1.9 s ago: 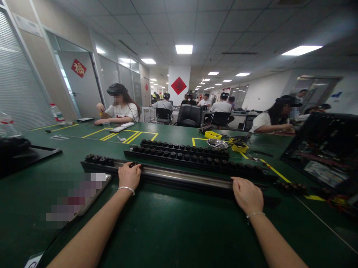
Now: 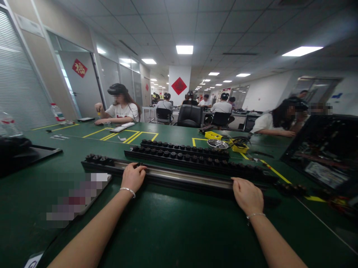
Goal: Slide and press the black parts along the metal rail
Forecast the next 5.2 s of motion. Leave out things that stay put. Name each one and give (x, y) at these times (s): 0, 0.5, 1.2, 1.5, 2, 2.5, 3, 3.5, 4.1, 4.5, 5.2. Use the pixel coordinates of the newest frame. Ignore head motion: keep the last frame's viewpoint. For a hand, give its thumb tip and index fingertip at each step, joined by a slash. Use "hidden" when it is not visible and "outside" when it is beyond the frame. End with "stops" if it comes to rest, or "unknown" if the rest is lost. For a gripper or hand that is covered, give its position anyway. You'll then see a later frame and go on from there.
small black plastic roller part: (138, 165) (139, 167) (142, 167) (144, 167) (147, 168) (149, 168) hidden hidden (155, 169) stops
left hand: (142, 170)/(145, 168) (143, 168)/(137, 163) (145, 169)/(142, 163) (146, 169)/(142, 164) (148, 170)/(144, 164) (150, 171)/(147, 165) unknown

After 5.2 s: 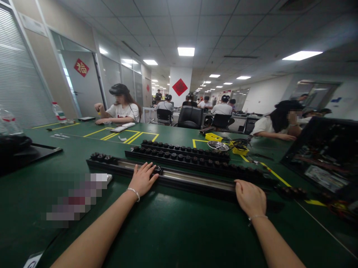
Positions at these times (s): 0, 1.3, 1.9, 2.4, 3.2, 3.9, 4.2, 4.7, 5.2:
small black plastic roller part: (158, 170) (162, 171) (164, 172) (167, 172) (170, 173) (171, 172) (172, 173) stops
left hand: (157, 174)/(156, 167) (163, 177)/(160, 168) (163, 179)/(162, 169) (164, 180)/(163, 171) (165, 183)/(166, 172) (169, 186)/(168, 172) stops

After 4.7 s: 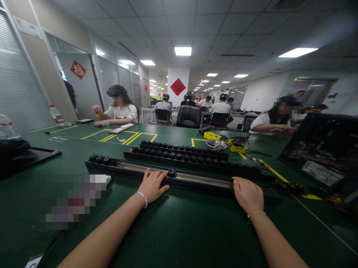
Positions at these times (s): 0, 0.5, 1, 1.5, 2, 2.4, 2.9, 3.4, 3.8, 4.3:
small black plastic roller part: (172, 173) (173, 173) (175, 173) (177, 174) (181, 173) (182, 174) (182, 174) (183, 174) stops
left hand: (168, 185)/(168, 172) (168, 185)/(168, 173) (170, 186)/(171, 175) (174, 188)/(173, 176) (174, 188)/(175, 177) stops
right hand: (236, 180)/(232, 179) (236, 181)/(232, 179) (232, 181)/(228, 178) (188, 177)/(188, 172) (178, 174)/(180, 171) (180, 174)/(182, 172) (181, 174)/(183, 171) (182, 175)/(183, 172) (183, 175)/(185, 173) (185, 175)/(187, 172)

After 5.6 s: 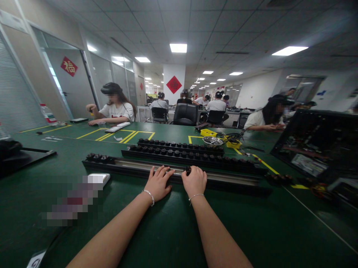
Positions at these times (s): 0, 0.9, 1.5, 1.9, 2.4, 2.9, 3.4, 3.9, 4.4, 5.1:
small black plastic roller part: (188, 170) (190, 171) (194, 171) (196, 172) (197, 172) (199, 172) (202, 172) (205, 173) (206, 172) (209, 172)
right hand: (187, 172)/(189, 170) (189, 172)/(190, 169) (193, 173)/(194, 169) (195, 173)/(196, 169) (196, 173)/(196, 171) (197, 173)/(198, 172) (201, 174)/(201, 172) (204, 174)/(204, 172) (205, 174)/(205, 170) (208, 175)/(209, 168)

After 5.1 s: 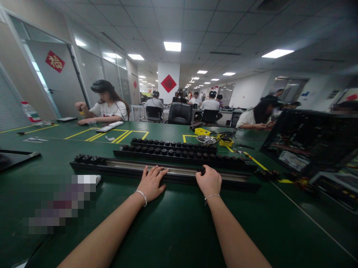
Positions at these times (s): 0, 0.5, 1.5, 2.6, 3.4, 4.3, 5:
small black plastic roller part: (202, 170) (206, 170) (211, 172) (214, 172) (220, 172) (225, 173) (234, 174)
right hand: (202, 173)/(203, 167) (204, 173)/(206, 167) (209, 174)/(211, 167) (212, 174)/(213, 167) (218, 175)/(218, 168) (223, 175)/(224, 169) (232, 176)/(234, 171)

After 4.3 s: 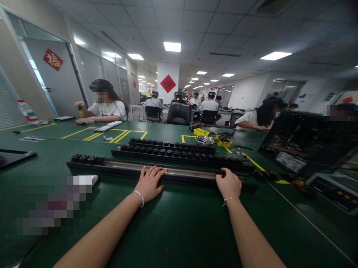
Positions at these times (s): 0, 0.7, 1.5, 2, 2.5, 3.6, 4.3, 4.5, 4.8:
small black plastic roller part: (223, 173) (232, 175) (240, 176) (248, 178) (252, 179) (267, 183) (262, 176) stops
right hand: (221, 176)/(222, 169) (229, 176)/(232, 171) (236, 176)/(240, 173) (242, 177)/(249, 175) (244, 178)/(251, 176) (259, 182)/(262, 182) (256, 176)/(259, 175) (257, 175)/(261, 176) (260, 176)/(263, 176)

